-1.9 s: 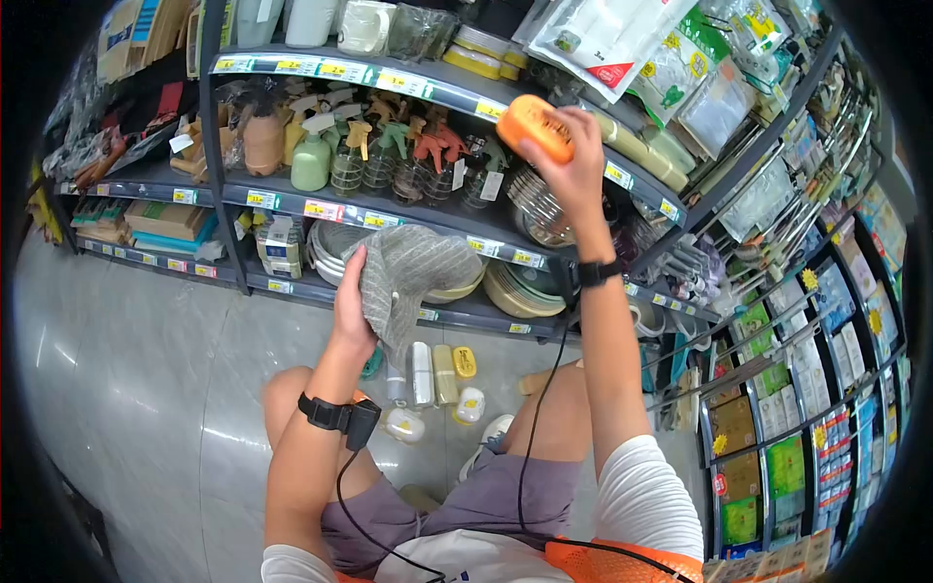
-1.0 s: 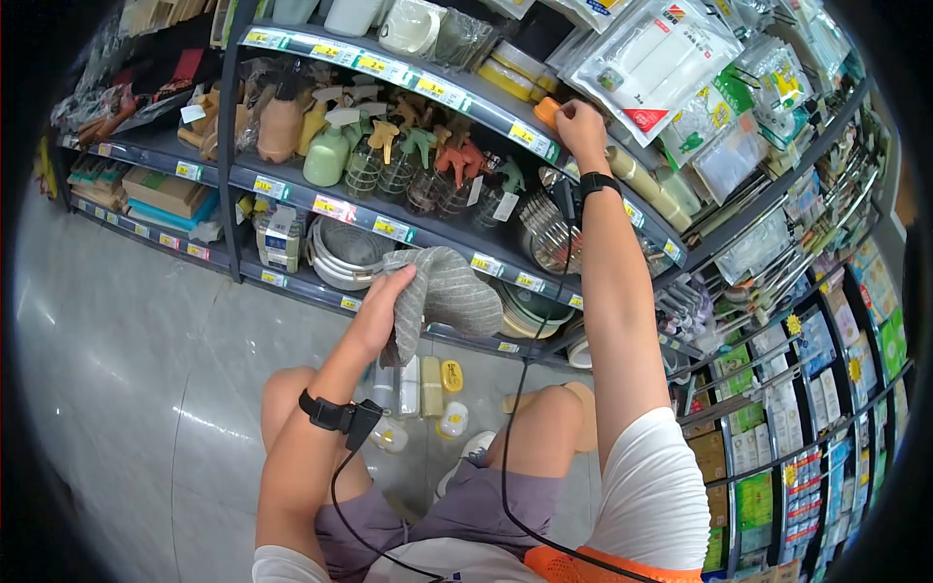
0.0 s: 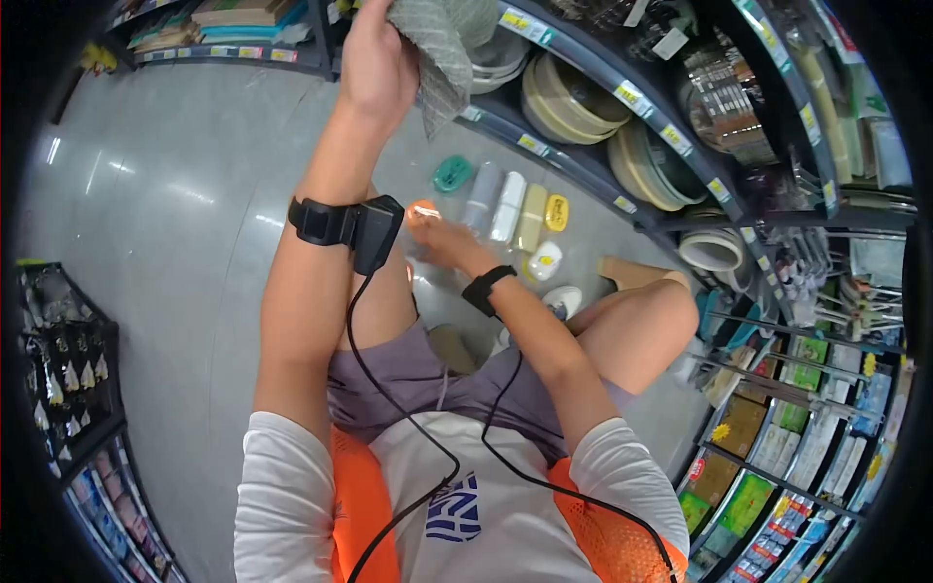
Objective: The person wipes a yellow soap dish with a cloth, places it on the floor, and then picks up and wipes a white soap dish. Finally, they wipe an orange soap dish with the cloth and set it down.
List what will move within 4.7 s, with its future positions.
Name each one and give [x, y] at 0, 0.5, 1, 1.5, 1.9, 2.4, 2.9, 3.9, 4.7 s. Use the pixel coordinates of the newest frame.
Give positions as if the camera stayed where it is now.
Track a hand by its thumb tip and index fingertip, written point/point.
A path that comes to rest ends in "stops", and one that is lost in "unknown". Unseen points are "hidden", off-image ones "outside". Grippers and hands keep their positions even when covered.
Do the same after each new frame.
gray striped cloth: [443, 47] [349, 72] [313, 72] [364, 30] [491, 22] [704, 140] [656, 151] [709, 214] [686, 180]
orange soap box with black lettering: hidden [387, 277] [403, 299] [412, 268] [590, 82] [723, 163] [684, 204] [735, 153] [703, 143]
left hand: outside [274, 10]/outside [242, 36]/[284, 10] [300, 4]/outside outside [695, 197]/[697, 165] [675, 121]/[685, 144] [717, 236]/[726, 154] [721, 199]/[695, 137]
right hand: [418, 254]/[416, 227] [395, 298]/[379, 275] [398, 290]/[388, 285] [428, 269]/[416, 250] [591, 132]/[635, 75] [694, 199]/[752, 168] [695, 256]/[660, 188] [761, 209]/[704, 151] [689, 199]/[697, 138]

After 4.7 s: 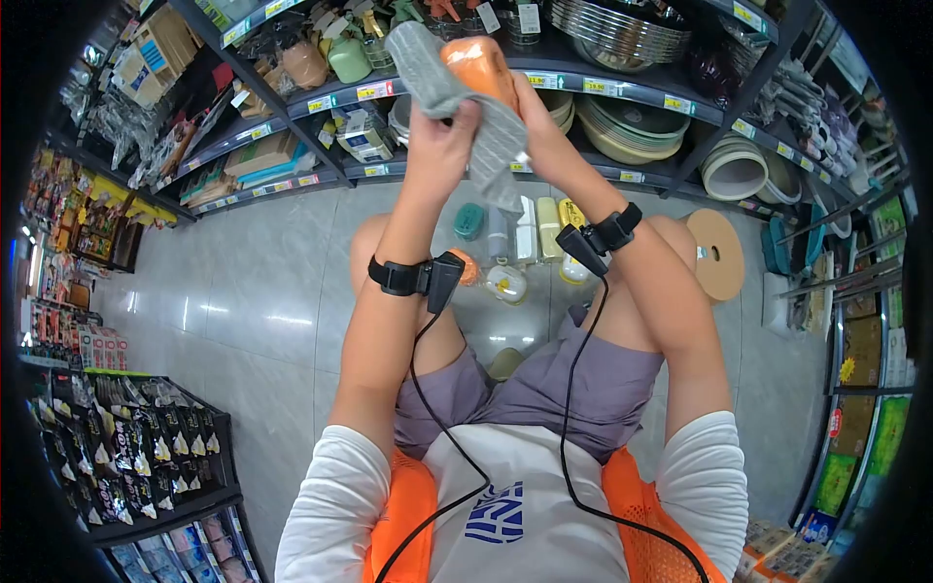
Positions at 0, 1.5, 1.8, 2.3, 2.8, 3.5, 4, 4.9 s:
gray striped cloth: [455, 105] [457, 143] [460, 143] [424, 115] [403, 96] [408, 80] [413, 77] [429, 98]
orange soap box with black lettering: [480, 73] [488, 137] [481, 94] [473, 94] outside outside outside hidden
left hand: [467, 93]/[457, 77] [414, 73]/[437, 88] [387, 86]/[449, 56] [377, 86]/[430, 52] [355, 84]/[391, 40] [371, 71]/[403, 47] [376, 68]/[409, 51] [404, 77]/[443, 76]
right hand: [478, 112]/[484, 73] [502, 151]/[479, 105] [477, 127]/[493, 68] [471, 130]/[487, 79] outside outside outside [446, 128]/[449, 99]

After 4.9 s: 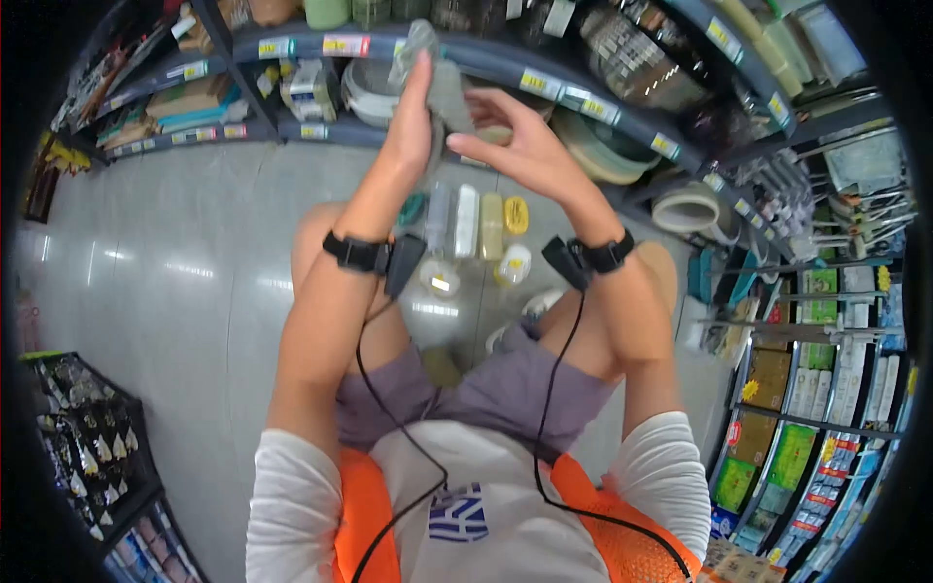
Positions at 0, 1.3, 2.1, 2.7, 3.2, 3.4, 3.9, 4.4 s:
gray striped cloth: [440, 90] [393, 147] [390, 125] [389, 109] [467, 121] [442, 96] [464, 120] [454, 124]
white and yellow duck soap box: [439, 277] [439, 277] [432, 275] [457, 159] [535, 101] [525, 131] [508, 87] [523, 103]
left hand: [420, 54]/[465, 66] [320, 72]/[347, 48] [325, 58]/[354, 46] [368, 47]/[403, 30] [486, 119]/[477, 79] [467, 95]/[460, 63] [470, 107]/[463, 72] [487, 129]/[482, 89]
right hand: [458, 141]/[464, 99] [469, 197]/[477, 186] [431, 295]/[448, 265] [476, 162]/[455, 160] [554, 97]/[492, 105] [555, 103]/[484, 114] [544, 99]/[483, 102] [559, 92]/[490, 92]

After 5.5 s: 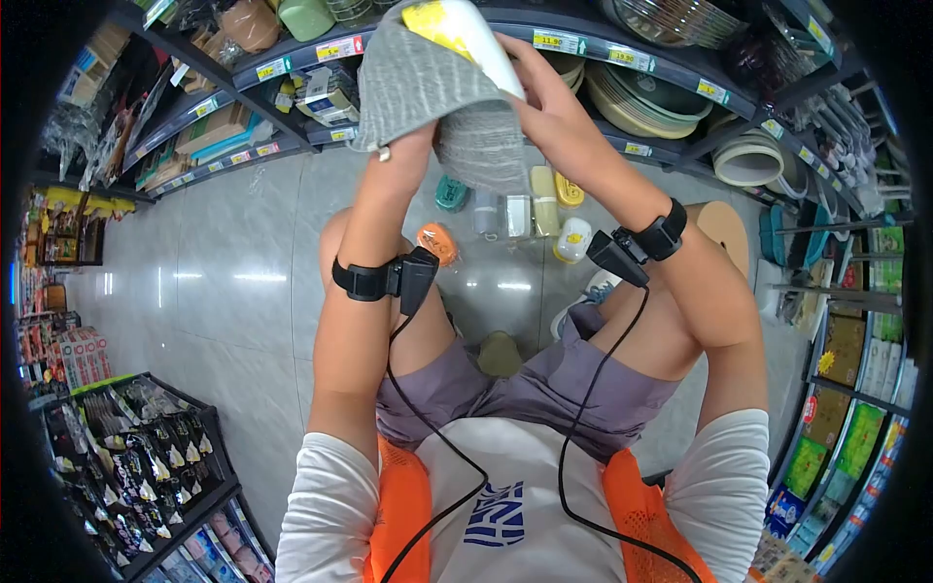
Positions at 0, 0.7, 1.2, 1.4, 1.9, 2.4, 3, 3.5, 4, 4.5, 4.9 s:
gray striped cloth: [437, 99] [446, 96] [441, 100] [440, 96] [461, 105] [482, 71] [380, 82] [350, 96] [328, 98] [336, 117] [342, 130]
white and yellow duck soap box: [466, 44] [470, 48] [480, 69] [514, 80] [532, 84] [550, 89] [431, 30] hidden hidden hidden hidden
left hand: [411, 64]/[423, 46] [468, 89]/[449, 53] [495, 108]/[468, 63] [491, 92]/[462, 55] [516, 109]/[503, 88] [423, 43]/[460, 43] [332, 60]/[362, 37] [310, 81]/[339, 38] [293, 70]/[321, 32] unknown
right hand: [479, 105]/[484, 41] [495, 75]/[497, 45] [540, 106]/[492, 53] [525, 95]/[482, 40] [533, 120]/[471, 55] [537, 44]/[530, 9] [456, 94]/outside unknown

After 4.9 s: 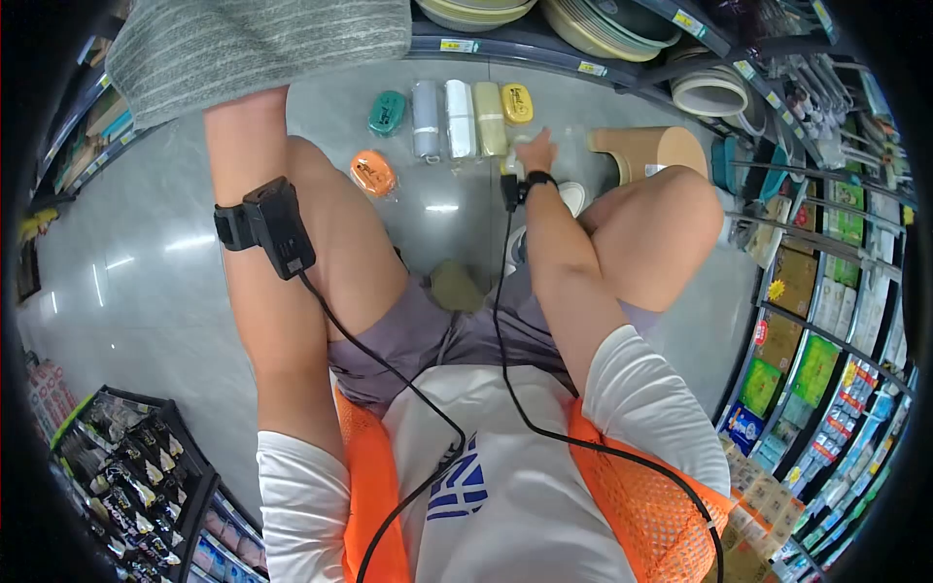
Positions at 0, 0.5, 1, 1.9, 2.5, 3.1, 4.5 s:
gray striped cloth: [262, 47] [282, 25] [297, 11] [301, 16] outside [483, 21] outside
white and yellow duck soap box: [522, 152] [524, 149] [544, 161] [519, 179] [575, 36] [529, 35] [548, 22]
left hand: outside outside outside outside outside outside [553, 37]/outside
right hand: [515, 140]/[547, 123] [506, 166]/[529, 134] [521, 154]/[573, 163] [496, 184]/[539, 160] [587, 63]/[603, 38] [580, 45]/outside [584, 21]/outside

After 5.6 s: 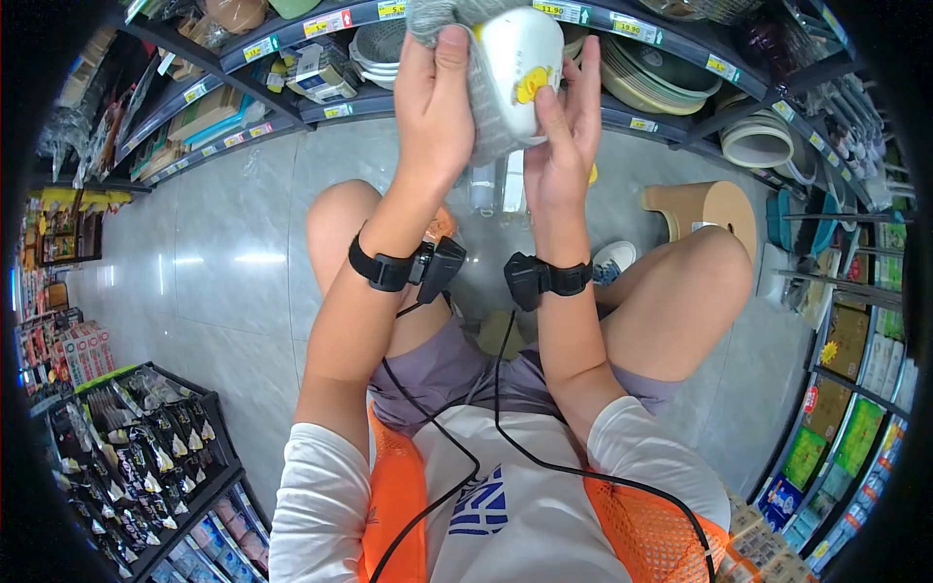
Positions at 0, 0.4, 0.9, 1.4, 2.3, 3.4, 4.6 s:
gray striped cloth: [469, 73] [472, 71] [472, 101] [394, 96] [393, 74] [404, 65] [392, 72]
white and yellow duck soap box: [520, 73] [522, 80] [522, 86] [494, 113] [469, 116] stops
left hand: [446, 32]/[462, 28] [465, 27]/[475, 25] [474, 39]/[473, 23] [340, 34]/[402, 12] [358, 28]/[405, 6] [403, 36]/[387, 2] [348, 29]/[380, 14]
right hand: [533, 92]/[578, 44] [522, 101]/[559, 41] [504, 124]/[539, 40] [528, 143]/[531, 44] [489, 143]/[500, 52] stops

